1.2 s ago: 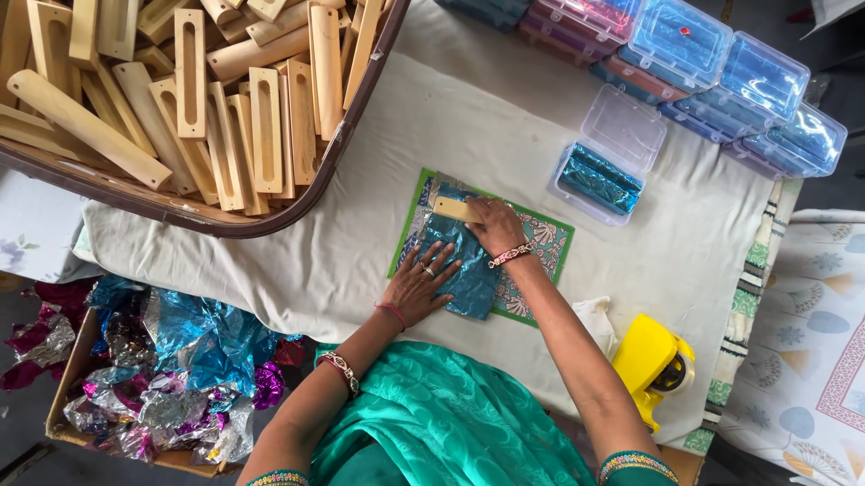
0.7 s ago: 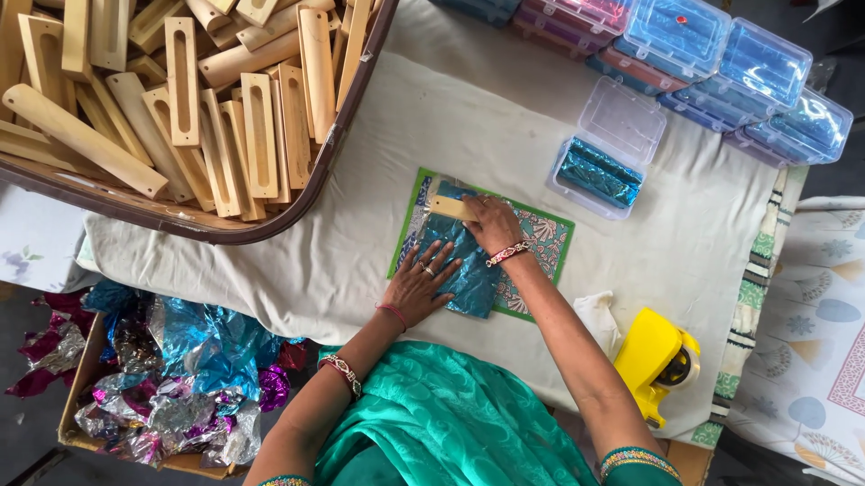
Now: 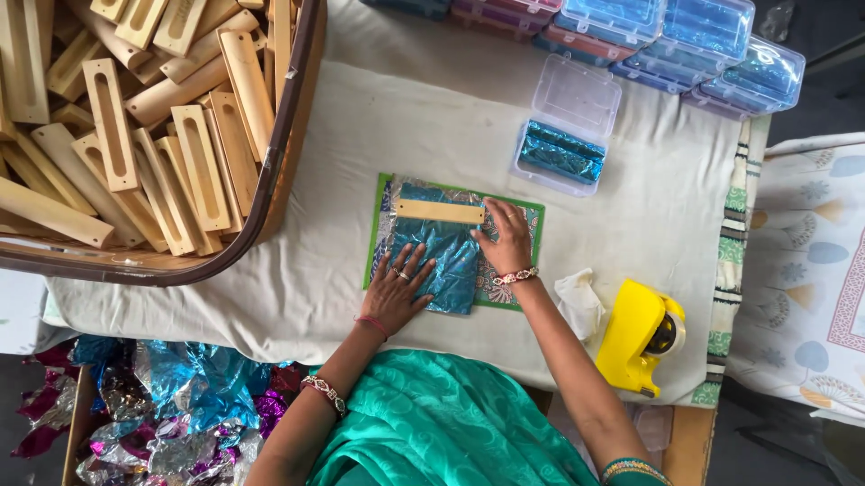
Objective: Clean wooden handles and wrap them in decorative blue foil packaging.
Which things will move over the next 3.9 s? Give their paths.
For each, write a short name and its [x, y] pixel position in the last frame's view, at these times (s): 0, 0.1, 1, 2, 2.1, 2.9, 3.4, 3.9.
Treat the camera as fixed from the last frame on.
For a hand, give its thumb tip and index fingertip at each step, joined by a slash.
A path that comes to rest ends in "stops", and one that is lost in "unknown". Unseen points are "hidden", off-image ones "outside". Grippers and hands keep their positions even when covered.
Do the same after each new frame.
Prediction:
left hand: [432, 296]/[434, 258] [431, 297]/[433, 259] [428, 221]/[420, 200] [428, 217]/[431, 192] [439, 229]/[439, 194] [421, 215]/[437, 202] stops
right hand: [474, 231]/[487, 198] [468, 231]/[476, 195] [477, 222]/[492, 195] [473, 223]/[484, 200] [472, 222]/[483, 200] [468, 200]/[470, 192] stops

